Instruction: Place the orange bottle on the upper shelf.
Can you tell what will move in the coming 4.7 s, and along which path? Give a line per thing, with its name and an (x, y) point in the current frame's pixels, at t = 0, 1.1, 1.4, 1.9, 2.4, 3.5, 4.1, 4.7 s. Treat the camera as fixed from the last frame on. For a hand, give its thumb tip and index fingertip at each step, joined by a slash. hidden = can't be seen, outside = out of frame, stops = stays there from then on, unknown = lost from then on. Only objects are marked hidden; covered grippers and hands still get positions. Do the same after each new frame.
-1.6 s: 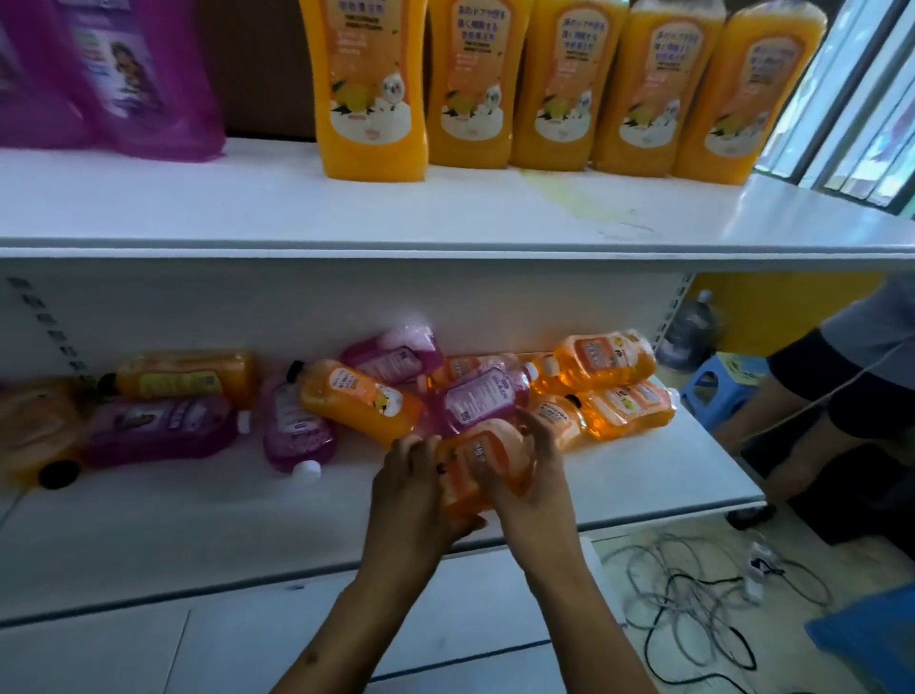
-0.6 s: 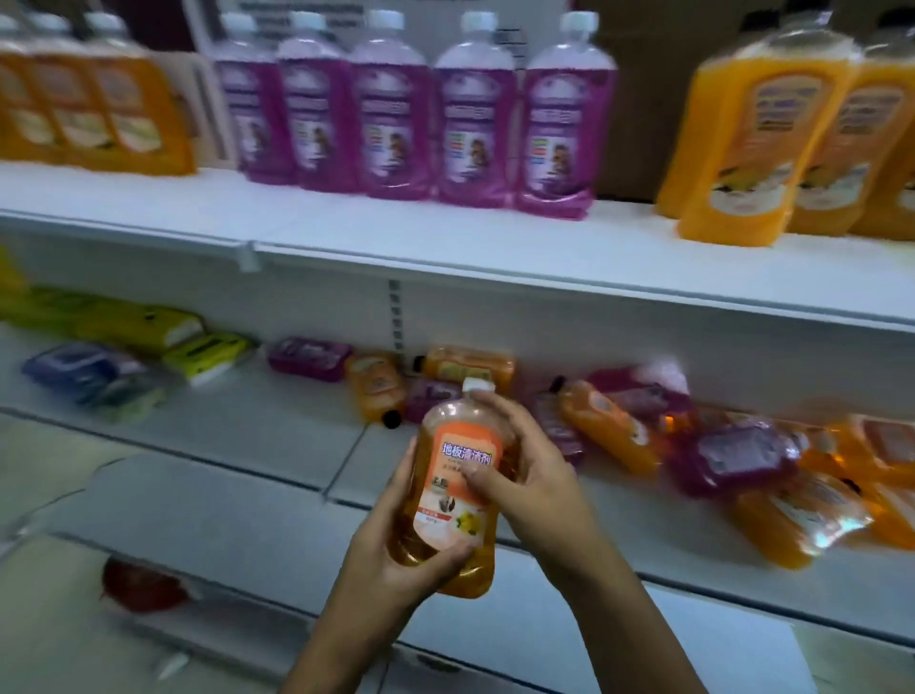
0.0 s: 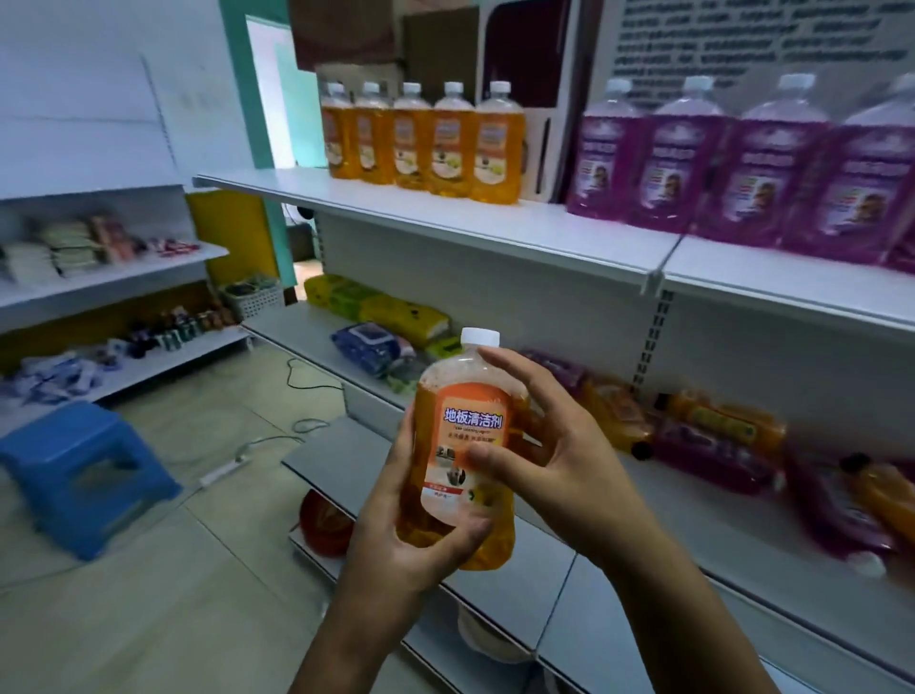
clear orange bottle with white cap: (462, 455) (283, 189) (297, 179) (299, 142) (346, 147) (351, 155) (351, 155) hidden
left hand: (489, 528)/(412, 405) (285, 209)/(247, 149) (276, 194)/(252, 134) (242, 159)/(231, 104) (297, 176)/(305, 168) (245, 161)/(252, 146) (322, 300)/(334, 291) (445, 351)/(452, 334)
right hand: (465, 449)/(483, 351) (278, 169)/(276, 109) (279, 159)/(267, 102) (252, 134)/(240, 82) (311, 150)/(296, 93) (264, 163)/(268, 123) (354, 337)/(368, 317) (476, 409)/(502, 397)

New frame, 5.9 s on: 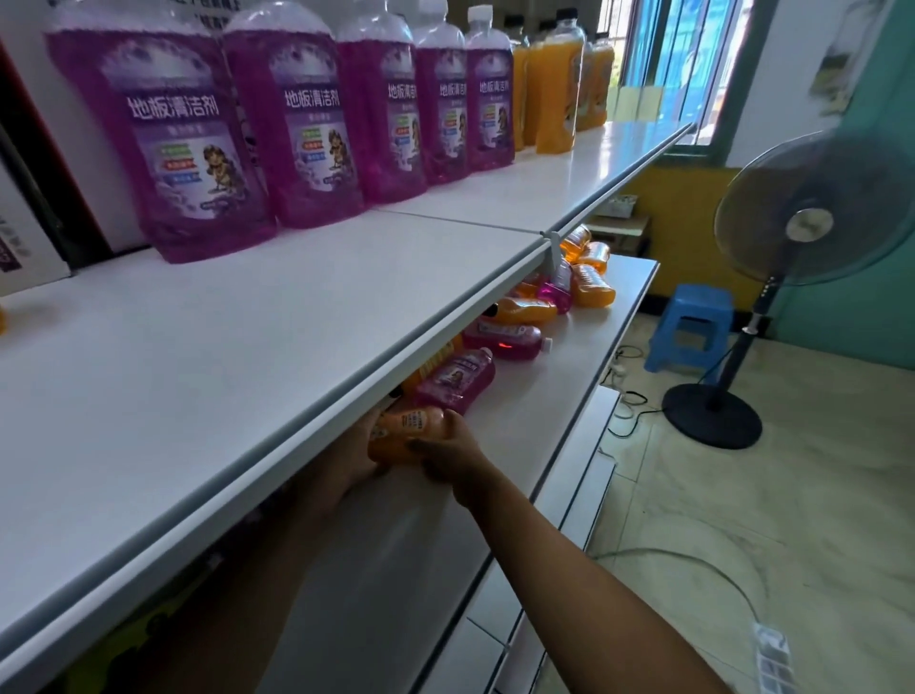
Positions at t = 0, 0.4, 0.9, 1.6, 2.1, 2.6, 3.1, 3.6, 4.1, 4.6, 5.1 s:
orange bottle with black cap: (407, 432) (444, 412) (561, 366) (748, 301) (810, 159) (722, 83) (660, 81) (609, 87) (578, 91) stops
left hand: (390, 454)/(380, 396) (434, 451)/(412, 387) (541, 427)/(515, 325) (736, 340)/(707, 261) (800, 200)/(769, 140) (714, 123)/(697, 57) (656, 117)/(630, 71) (624, 131)/(609, 120) (623, 130)/(605, 131) (704, 164)/(698, 157) (637, 260)/(616, 245)
right hand: (409, 445)/(432, 412) (446, 401)/(494, 377) (575, 330)/(615, 266) (755, 268)/(795, 194) (803, 166)/(849, 61) (716, 93)/(734, 11) (663, 88)/(673, 13) (600, 99)/(611, 25) (573, 104)/(589, 22) (692, 115)/(690, 98) (627, 264)/(619, 250)

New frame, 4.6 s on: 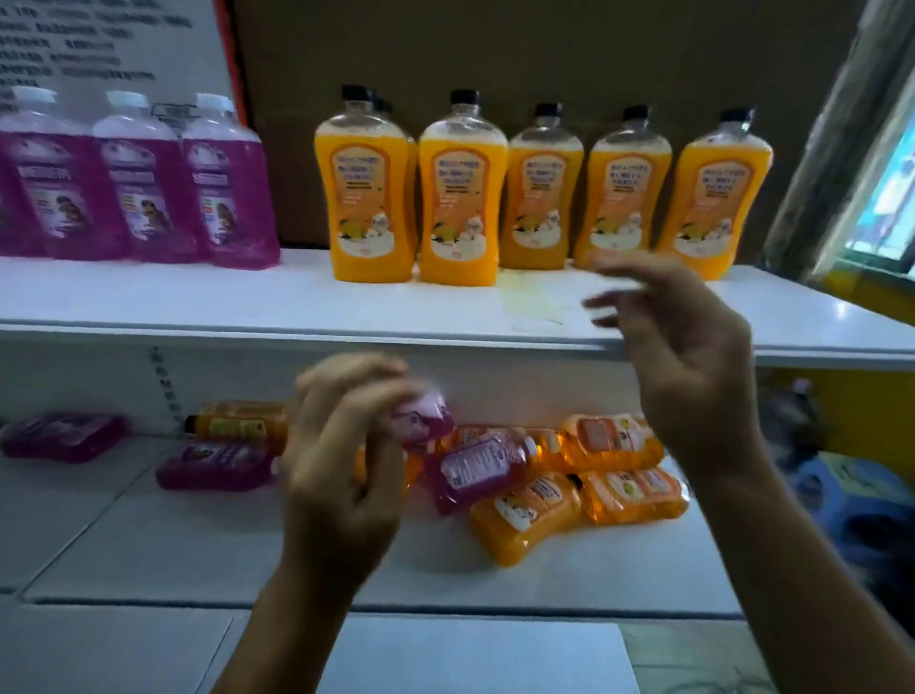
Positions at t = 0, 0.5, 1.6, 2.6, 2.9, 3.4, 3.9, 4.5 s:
orange bottle with black cap: (526, 515) (533, 511) (513, 517) (533, 378) (627, 238) (618, 208) (580, 219) (559, 207)
left hand: (384, 402)/(414, 385) (526, 528)/(513, 474) (507, 538)/(489, 509) (515, 475)/(476, 373) (656, 392)/(567, 182) (680, 294)/(582, 166) (589, 278)/(583, 240) (532, 269)/(540, 255)
right hand: (614, 302)/(598, 260) (571, 531)/(574, 496) (539, 513)/(553, 460) (558, 364)/(581, 234) (642, 197)/(683, 34) (588, 172)/(621, 72) (588, 208)/(581, 97) (565, 203)/(544, 111)

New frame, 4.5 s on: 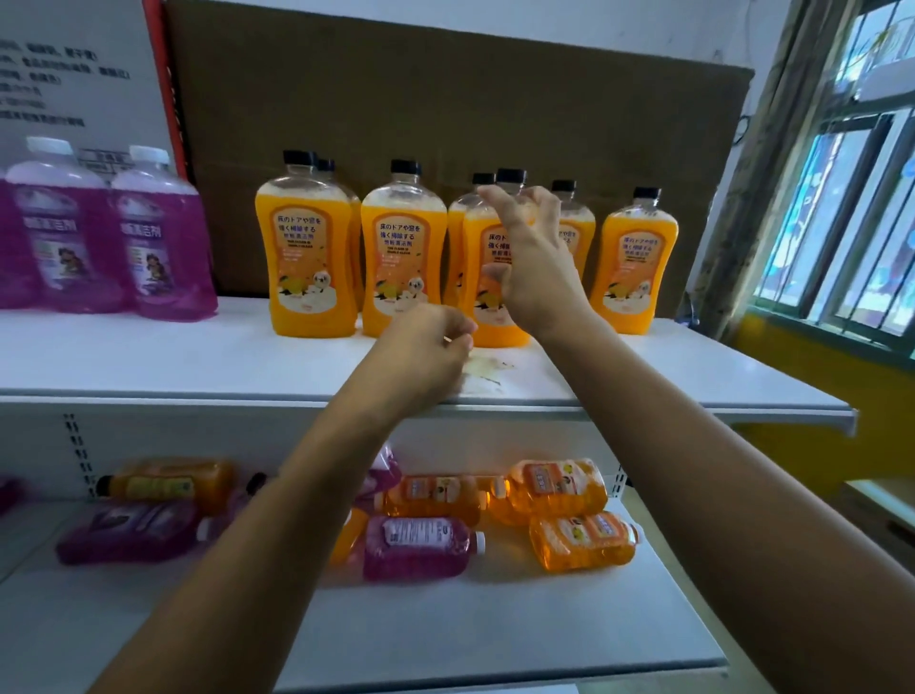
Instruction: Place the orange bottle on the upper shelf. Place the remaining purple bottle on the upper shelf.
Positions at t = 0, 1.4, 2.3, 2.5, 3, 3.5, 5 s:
purple bottle with white cap: (419, 547) (437, 543) (297, 579) (196, 599) outside outside outside
left hand: (472, 329)/(480, 315) (396, 569)/(415, 508) (246, 598)/(289, 585) (120, 634)/(189, 606) outside outside outside
right hand: (503, 265)/(481, 185) (453, 567)/(460, 527) (288, 593)/(290, 484) (183, 608)/(183, 494) outside outside outside

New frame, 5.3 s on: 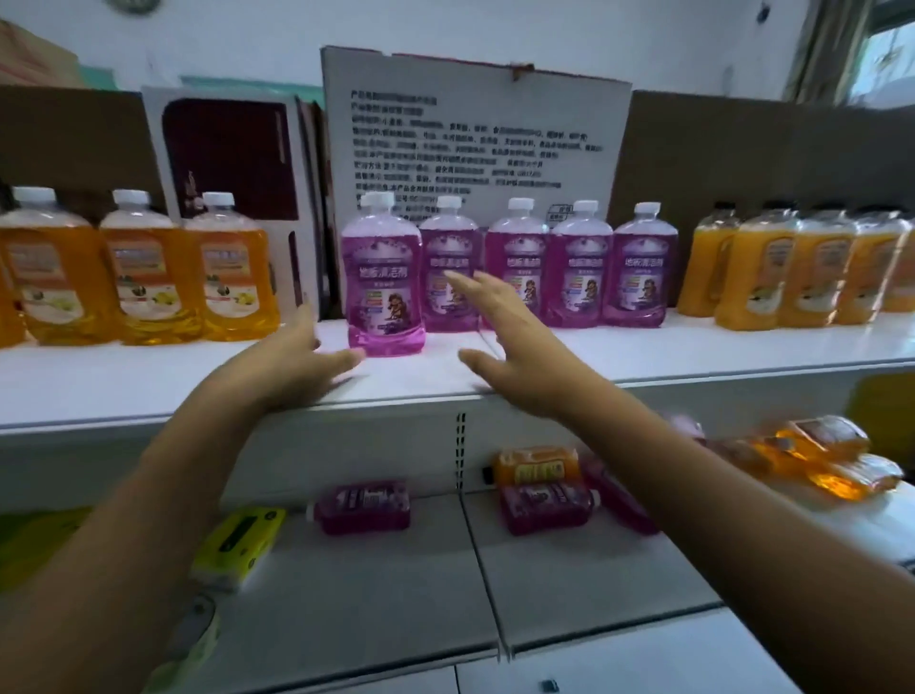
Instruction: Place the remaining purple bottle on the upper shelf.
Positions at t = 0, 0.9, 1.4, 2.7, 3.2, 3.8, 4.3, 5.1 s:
purple bottle with white cap: (546, 505) (546, 505) (554, 504) (566, 559) (635, 520) (573, 302) (499, 296) (443, 289)
left hand: (368, 349)/(317, 307) (528, 550)/(529, 525) (555, 518)/(539, 480) (579, 611)/(553, 534) (661, 637)/(601, 471) (609, 420)/(574, 299) (503, 359)/(477, 311) (518, 333)/(494, 327)
right hand: (461, 350)/(444, 273) (694, 552)/(696, 509) (614, 540)/(615, 508) (563, 535)/(593, 509) (640, 523)/(684, 438) (582, 332)/(617, 186) (505, 303)/(494, 214) (507, 303)/(515, 222)

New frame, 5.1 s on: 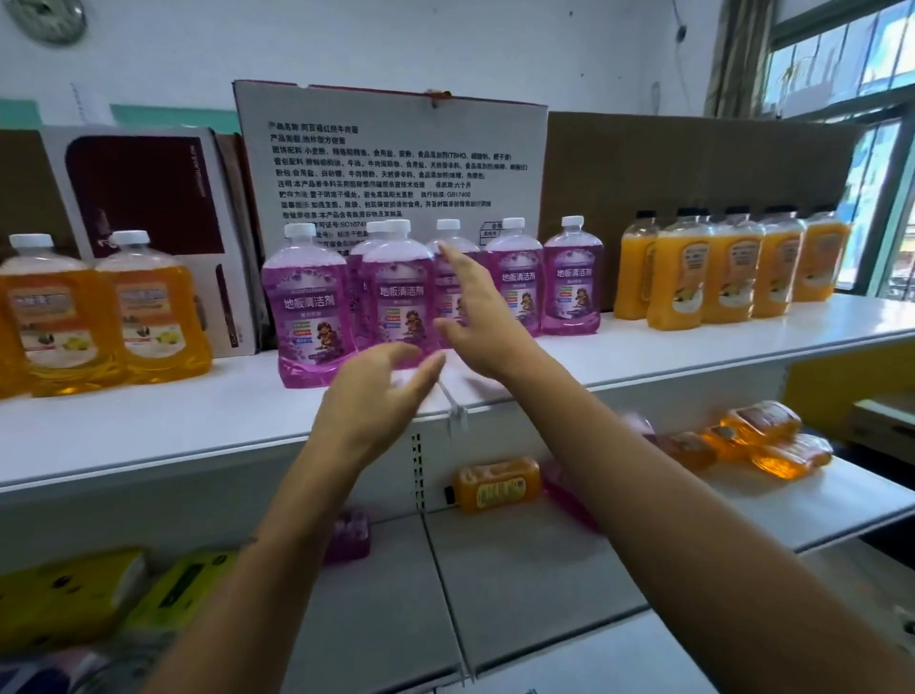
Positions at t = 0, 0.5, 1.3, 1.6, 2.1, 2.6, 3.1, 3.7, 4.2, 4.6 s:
purple bottle with white cap: (569, 495) (569, 495) (597, 499) (591, 502) (599, 514) (581, 543) (543, 573) (475, 556) (541, 428) (525, 309)
left hand: (444, 352)/(425, 347) (578, 509)/(573, 460) (563, 526)/(580, 486) (561, 505)/(570, 457) (563, 519)/(572, 469) (549, 556)/(557, 503) (552, 604)/(544, 550) (455, 566)/(462, 523) (574, 516)/(472, 366) (531, 372)/(476, 256)
right hand: (437, 322)/(439, 242) (678, 502)/(676, 465) (618, 538)/(618, 498) (597, 527)/(602, 488) (615, 545)/(606, 499) (599, 592)/(594, 533) (560, 581)/(560, 544) (478, 582)/(492, 465) (548, 454)/(550, 315) (524, 328)/(524, 230)

